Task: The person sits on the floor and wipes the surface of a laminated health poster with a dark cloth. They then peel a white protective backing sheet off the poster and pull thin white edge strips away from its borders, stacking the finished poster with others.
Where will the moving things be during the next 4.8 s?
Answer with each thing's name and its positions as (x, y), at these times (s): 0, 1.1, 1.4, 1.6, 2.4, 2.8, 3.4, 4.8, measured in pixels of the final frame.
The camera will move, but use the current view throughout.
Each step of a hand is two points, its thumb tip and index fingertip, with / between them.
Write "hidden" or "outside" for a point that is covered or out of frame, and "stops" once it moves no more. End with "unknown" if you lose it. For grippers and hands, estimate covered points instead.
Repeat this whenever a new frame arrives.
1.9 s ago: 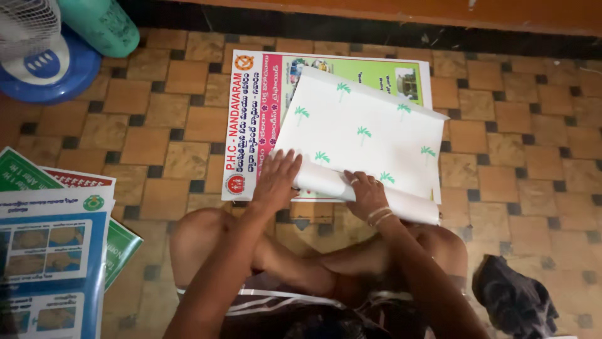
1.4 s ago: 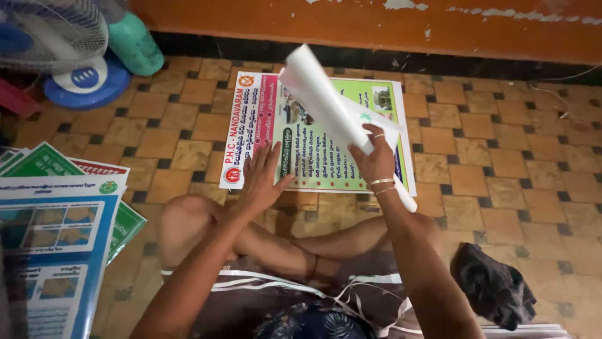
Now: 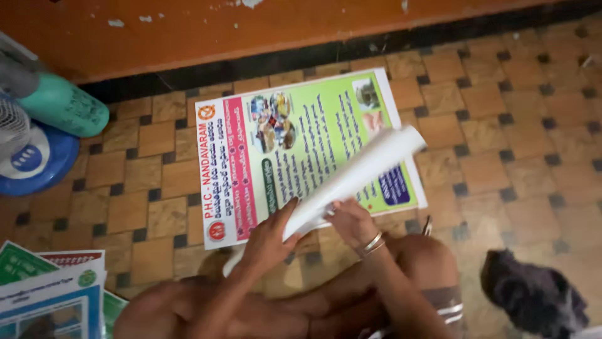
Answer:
green and pink health poster: (306, 158) (306, 158) (306, 158) (306, 158) (299, 157) (305, 156) (295, 154) (295, 136)
white backing sheet: (329, 195) (328, 226) (332, 230) (372, 267) outside hidden hidden hidden
small cutter blade: (427, 226) (427, 226) (427, 226) (427, 226) (427, 226) (427, 226) (427, 226) (410, 224)
left hand: (300, 237)/(293, 197) (314, 254)/(308, 213) (302, 251)/(306, 216) (320, 260)/(303, 216) (248, 227)/(230, 208) (229, 216)/(208, 218) (200, 212)/(197, 209) (203, 207)/(188, 189)
right hand: (339, 200)/(330, 186) (364, 212)/(356, 194) (373, 229)/(371, 194) (357, 262)/(360, 227) (476, 177)/(486, 147) (410, 201)/(426, 186) (497, 279)/(510, 278) (423, 195)/(415, 197)

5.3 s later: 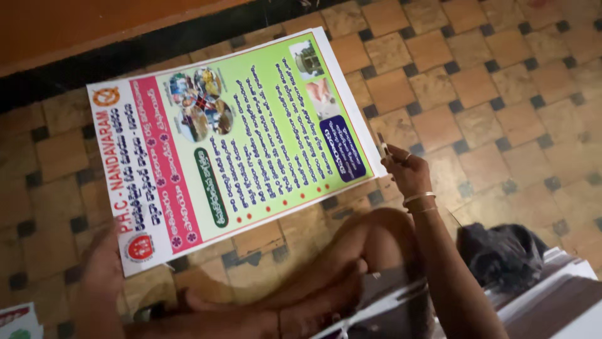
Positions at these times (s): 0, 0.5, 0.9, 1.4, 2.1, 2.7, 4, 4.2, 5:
small cutter blade: (386, 151) (337, 61) (315, 37) (316, 37) (317, 37) (319, 39) (322, 43) stops
left hand: (122, 226)/(131, 223) (147, 242)/(152, 248) (145, 251)/(148, 254) stops
right hand: (388, 159)/(389, 147) (346, 73)/(345, 69) (329, 49)/(335, 47) (331, 47)/(331, 40) (334, 47)/(332, 38) (336, 48)/(333, 41) (337, 49)/(336, 46) (338, 49)/(337, 44) (334, 48)/(338, 53)

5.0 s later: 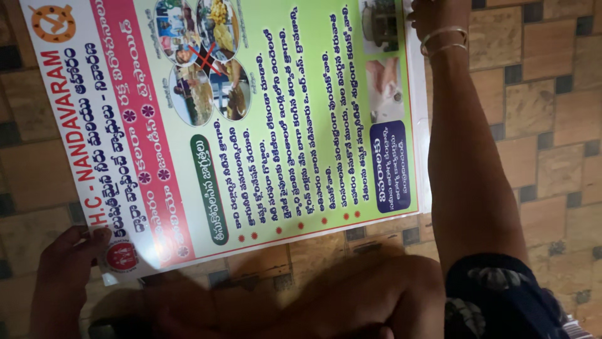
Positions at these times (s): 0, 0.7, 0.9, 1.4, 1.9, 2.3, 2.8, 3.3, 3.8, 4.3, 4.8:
green and pink health poster: (240, 122) (239, 118) (238, 116) (241, 114) (238, 113) (236, 109) (232, 104) (236, 105) (247, 118) (222, 114) (189, 187)
small cutter blade: (416, 0) (413, 2) (416, 20) (418, 72) (419, 115) (420, 139) (422, 179) (422, 201) (435, 170) (443, 180) (377, 168)
left hand: (104, 232)/(108, 230) (107, 228)/(109, 225) (106, 229)/(108, 226) (107, 223)/(110, 222) (107, 216)/(105, 212) (105, 212)/(103, 210) (104, 207)/(102, 207) (101, 206)/(97, 205) (92, 206)/(88, 196) (26, 212)/(29, 198) outside
right hand: outside/(411, 3) (418, 16)/(416, 9) (417, 35)/(410, 26) (422, 87)/(417, 72) (423, 129)/(419, 117) (425, 155)/(420, 143) (429, 193)/(424, 182) (430, 216)/(426, 205) (417, 180)/(421, 175) (424, 190)/(425, 183) (373, 180)/(374, 178)

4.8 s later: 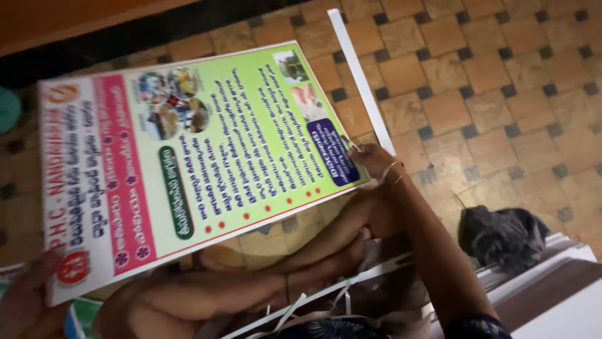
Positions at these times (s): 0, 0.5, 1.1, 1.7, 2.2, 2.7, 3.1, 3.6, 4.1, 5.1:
green and pink health poster: (212, 160) (261, 199) (264, 216) (261, 219) (260, 220) (258, 223) (259, 221) (258, 222) (258, 223) (252, 230)
small cutter blade: (352, 144) (434, 179) (318, 249) outside outside outside outside outside outside outside
thin white edge strip: hidden hidden hidden hidden hidden hidden hidden hidden (264, 303) (240, 313)
left hand: (60, 248)/(82, 240) outside/(91, 322) outside outside outside outside outside outside outside outside
right hand: (350, 153)/(353, 155) (429, 197)/(429, 194) (334, 194)/(323, 174) outside outside outside outside outside outside (216, 334)/(216, 338)

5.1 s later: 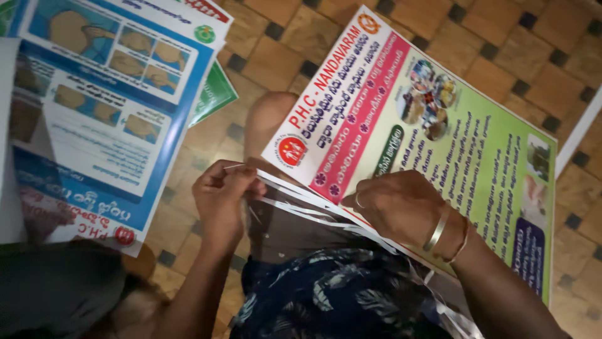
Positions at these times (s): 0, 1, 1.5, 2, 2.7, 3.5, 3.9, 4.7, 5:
green and pink health poster: (423, 160) (417, 161) (417, 161) (417, 161) (417, 161) (417, 161) (428, 161) (402, 130) (477, 140)
small cutter blade: (342, 205) hidden hidden hidden hidden outside (540, 317) (540, 217) (561, 270)
thin white edge strip: (325, 202) (308, 208) (301, 208) (296, 208) (287, 206) (289, 209) hidden hidden hidden
left hand: (248, 170)/(250, 172) (228, 164)/(225, 161) (223, 168)/(220, 168) (203, 163)/(198, 160) (200, 161)/(199, 154) (188, 156)/(189, 144) (276, 69)/(275, 67) (288, 174)/(287, 152) (411, 245)/(414, 234)
right hand: (361, 207)/(351, 209) (423, 259)/(408, 249) (425, 263)/(421, 258) (443, 288)/(448, 273) (509, 310)/(509, 313) outside (533, 318)/(522, 318) (551, 207)/(555, 185) (553, 269)/(559, 247)

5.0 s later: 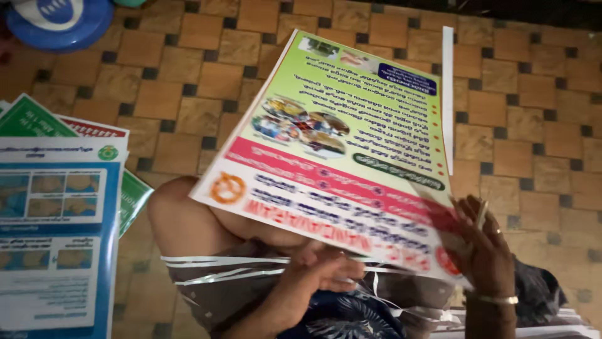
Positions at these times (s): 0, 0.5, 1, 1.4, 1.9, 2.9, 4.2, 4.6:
green and pink health poster: (339, 146) (358, 159) (348, 156) (324, 161) (318, 157) (286, 162) (295, 157) (298, 158)
small cutter blade: (481, 217) (503, 232) (364, 229) (293, 232) (260, 234) (242, 231) (220, 229) (215, 230)
left hand: (336, 258)/(341, 246) (233, 209)/(251, 204) (289, 204)/(301, 204) (231, 220)/(245, 215) (254, 198)/(260, 206) (213, 234)/(217, 223) (252, 194)/(250, 203) (251, 193)/(251, 202)
right hand: (472, 219)/(472, 197) (505, 234)/(489, 225) (380, 241)/(370, 228) (301, 238)/(286, 224) (276, 230)/(262, 228) (259, 230)/(248, 220) (240, 229)/(230, 224) (239, 234)/(226, 227)

